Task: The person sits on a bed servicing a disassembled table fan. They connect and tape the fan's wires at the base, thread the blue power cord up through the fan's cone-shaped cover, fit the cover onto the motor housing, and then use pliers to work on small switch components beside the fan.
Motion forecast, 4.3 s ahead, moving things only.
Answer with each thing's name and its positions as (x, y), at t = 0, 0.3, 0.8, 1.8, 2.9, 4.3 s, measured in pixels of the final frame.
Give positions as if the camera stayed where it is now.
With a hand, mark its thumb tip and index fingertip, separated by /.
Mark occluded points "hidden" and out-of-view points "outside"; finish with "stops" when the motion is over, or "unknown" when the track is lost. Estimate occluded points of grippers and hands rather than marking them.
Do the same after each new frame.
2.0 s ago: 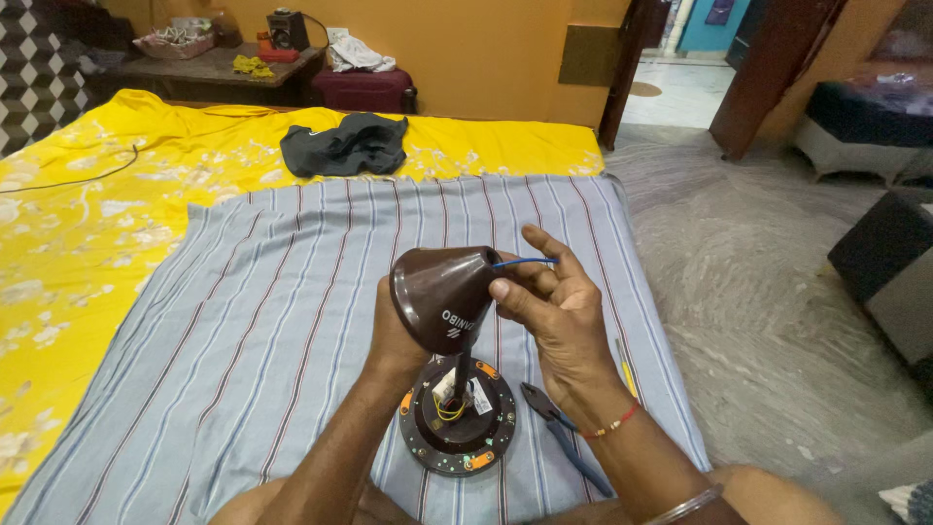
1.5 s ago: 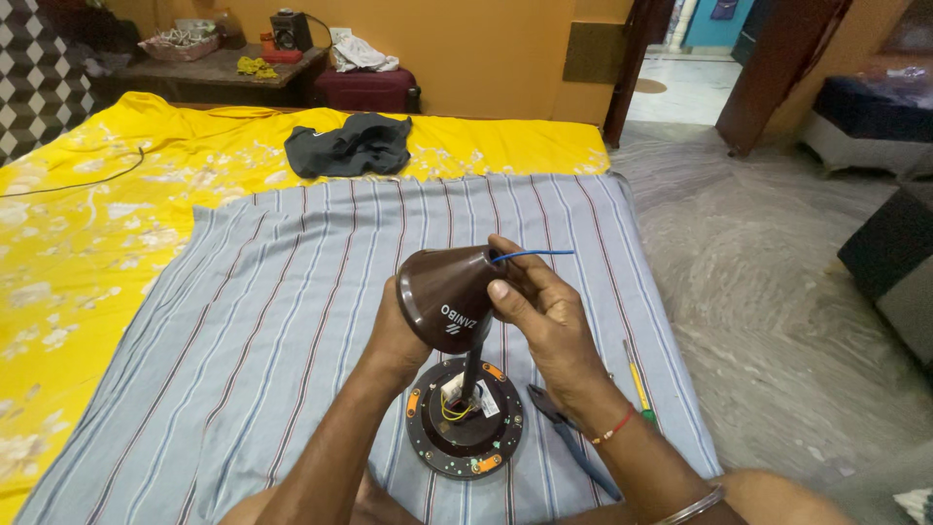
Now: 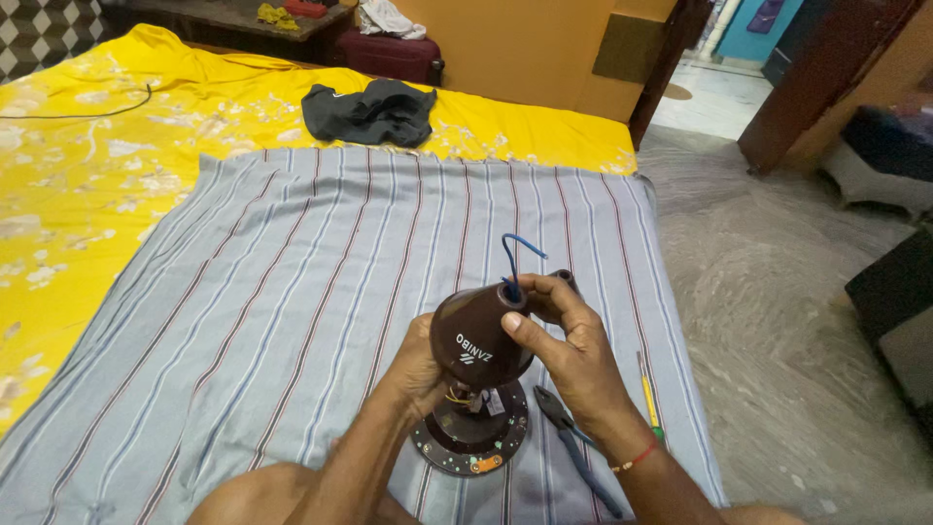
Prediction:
blue-handled pliers: (567, 432) (567, 432) (567, 432) (567, 432) hidden (550, 420)
left hand: (473, 315)/(491, 306) (433, 313)/(467, 302) (468, 314)/(470, 273) (464, 325)/(468, 283) (447, 331)/(452, 292) (511, 332)/(498, 289)
right hand: (508, 320)/(510, 288) (509, 323)/(510, 288) (508, 323)/(508, 281) (505, 327)/(507, 277) (494, 338)/(504, 285) (563, 461)/(571, 433)

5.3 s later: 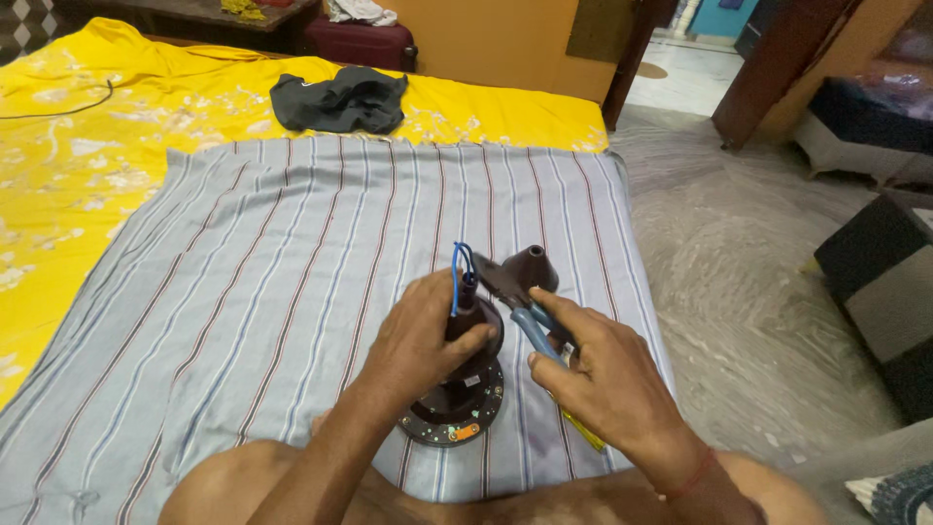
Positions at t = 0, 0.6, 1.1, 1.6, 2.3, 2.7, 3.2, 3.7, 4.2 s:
brown cone cover with white logo: (474, 332) (454, 363) (459, 361) (457, 369) (457, 379) (456, 382) (460, 378) (456, 381) (448, 373)
blue-handled pliers: (525, 312) (507, 360) (514, 361) (496, 361) (506, 375) (504, 383) (543, 383) (530, 388) (530, 388)
left hand: (490, 330)/(464, 278) (472, 378)/(445, 316) (469, 373)/(442, 315) (472, 381)/(449, 325) (458, 422)/(436, 339) (453, 419)/(436, 341) (460, 386)/(442, 335) (463, 384)/(446, 326) (467, 384)/(449, 335)
right hand: (537, 361)/(538, 281) (512, 407)/(514, 337) (516, 406)/(517, 338) (509, 400)/(507, 333) (509, 421)/(511, 357) (502, 423)/(505, 361) (539, 422)/(550, 378) (501, 401)/(512, 365) (461, 396)/(461, 342)

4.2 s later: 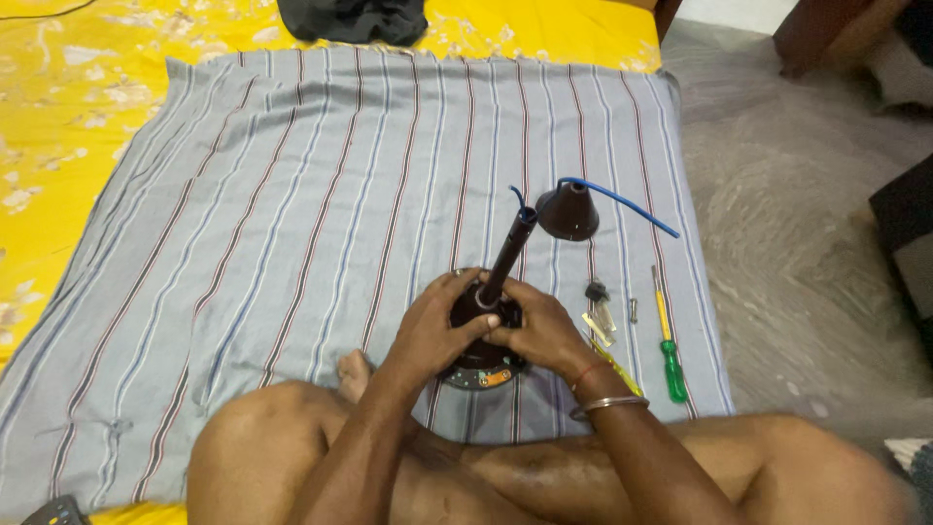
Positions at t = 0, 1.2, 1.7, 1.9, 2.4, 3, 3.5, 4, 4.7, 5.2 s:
plain brown cone cover: (567, 210) (568, 220) (609, 308) (570, 364) (570, 385) (719, 284) (712, 254) (641, 193) (606, 177) (554, 175)
round fan motor with rod: (480, 344) (487, 304) (503, 326) (503, 326) (503, 326) (503, 326) (503, 326) (503, 326) (478, 350) (480, 338)
blue power wire: (605, 194) (605, 194) (605, 194) (605, 194) (605, 194) (605, 194) (603, 218) (557, 209) (603, 191) (603, 191)
left hand: (493, 323)/(474, 272) (517, 335)/(484, 254) (521, 358)/(493, 299) (541, 413)/(533, 362) (513, 428)/(516, 414) (539, 250)/(486, 156) (585, 234)/(572, 200) (538, 224)/(532, 179) (540, 221)/(553, 201) (500, 244)/(519, 197)
right hand: (485, 335)/(486, 280) (584, 227)/(592, 205) (644, 338)/(638, 337) (597, 396)/(595, 389) (579, 458)/(581, 391) (696, 347)/(684, 304) (680, 331)/(666, 280) (651, 273)/(643, 247) (614, 266)/(617, 235) (565, 253)/(574, 218)

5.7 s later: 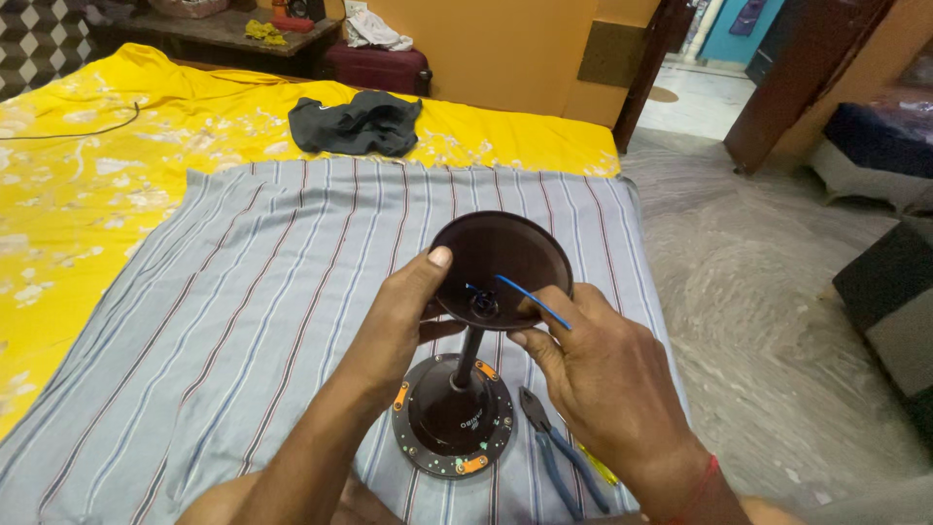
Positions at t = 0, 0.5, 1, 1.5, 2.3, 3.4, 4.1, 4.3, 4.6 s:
plain brown cone cover: (500, 271) (493, 276) (496, 277) (494, 273) (490, 281) (467, 341) (472, 338) (483, 337) (483, 337)
left hand: (434, 252)/(476, 263) (433, 266)/(460, 231) (433, 254)/(471, 281) (429, 236)/(447, 233) (440, 273)/(469, 229) (429, 322)/(450, 289) (430, 315)/(420, 275) (464, 328)/(452, 292) (466, 317)/(448, 302)
right hand: (518, 332)/(528, 304) (508, 339)/(514, 311) (503, 337)/(523, 318) (499, 336)/(525, 323) (493, 213)/(484, 201) (488, 283)/(476, 286) (520, 284)/(509, 265) (558, 338)/(555, 318) (618, 369)/(614, 357)

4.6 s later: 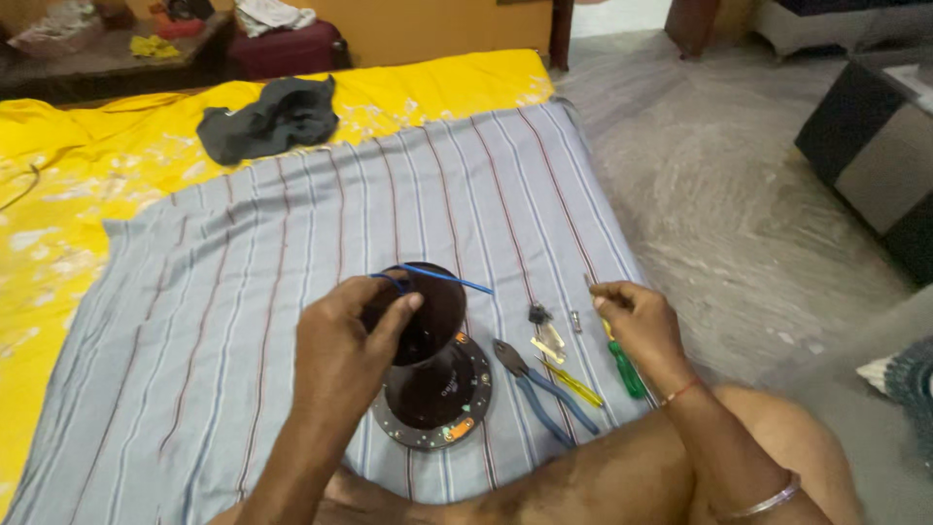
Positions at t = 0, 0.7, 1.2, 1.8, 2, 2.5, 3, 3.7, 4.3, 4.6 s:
metal clamp plate: (553, 335) (553, 335) (550, 335) (544, 342) (515, 371) (511, 380) (512, 385) (501, 379) (576, 313) (576, 310)
metal clamp plate: (547, 350) (547, 350) (547, 350) (547, 350) (547, 350) (561, 357) (561, 354) (518, 377) (585, 319) (584, 317)
left hand: (414, 297)/(393, 287) (399, 288)/(371, 277) (515, 453)/(521, 417) (517, 402)/(520, 390) (524, 391)/(537, 389) (511, 389)/(528, 397) (516, 388)/(529, 397) (514, 394)/(524, 393) (537, 339)/(520, 316) (523, 332)/(510, 320)
right hand: (595, 299)/(590, 288) (568, 344)/(560, 340) (555, 346)/(562, 341) (564, 357)/(565, 362) (541, 386)/(545, 395) (587, 358)/(584, 355) (573, 367)/(584, 368) (524, 401)/(528, 387) (566, 337)/(576, 348) (563, 335)/(571, 343)

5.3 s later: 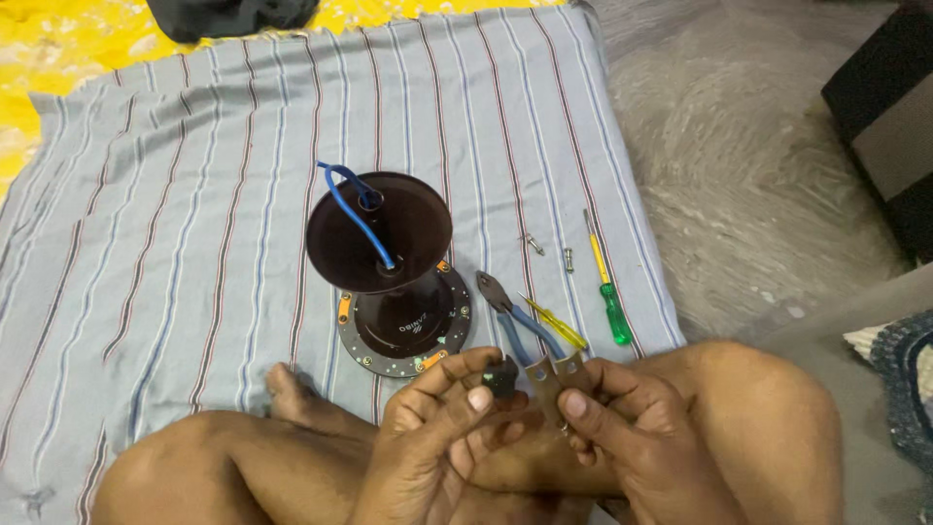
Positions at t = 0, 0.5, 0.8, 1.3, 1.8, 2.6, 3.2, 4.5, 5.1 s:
metal clamp plate: (544, 386) (545, 387) (549, 388) (551, 399) (546, 419) (540, 418) (473, 459) (488, 464) (506, 449)
metal clamp plate: (571, 378) (572, 380) (577, 383) (580, 391) (575, 415) (571, 419) (513, 433) (501, 432) (521, 425)
black rubber bushing: (500, 379) (514, 383) (508, 378) (530, 369) (530, 387) (535, 393) (468, 430) (473, 433) (498, 417)
left hand: (477, 391)/(494, 357) (499, 408)/(511, 383) (502, 386)/(489, 376) (518, 394)/(523, 346) (522, 420)/(514, 367) (532, 441)/(522, 374) (447, 462)/(480, 407) (454, 450)/(478, 405) (483, 440)/(497, 388)
right hand: (568, 405)/(560, 405) (562, 413)/(553, 412) (568, 404)/(558, 399) (568, 415)/(564, 406) (565, 438)/(554, 413) (566, 445)/(554, 420) (547, 452)/(536, 416) (522, 431)/(509, 409) (529, 428)/(521, 401)

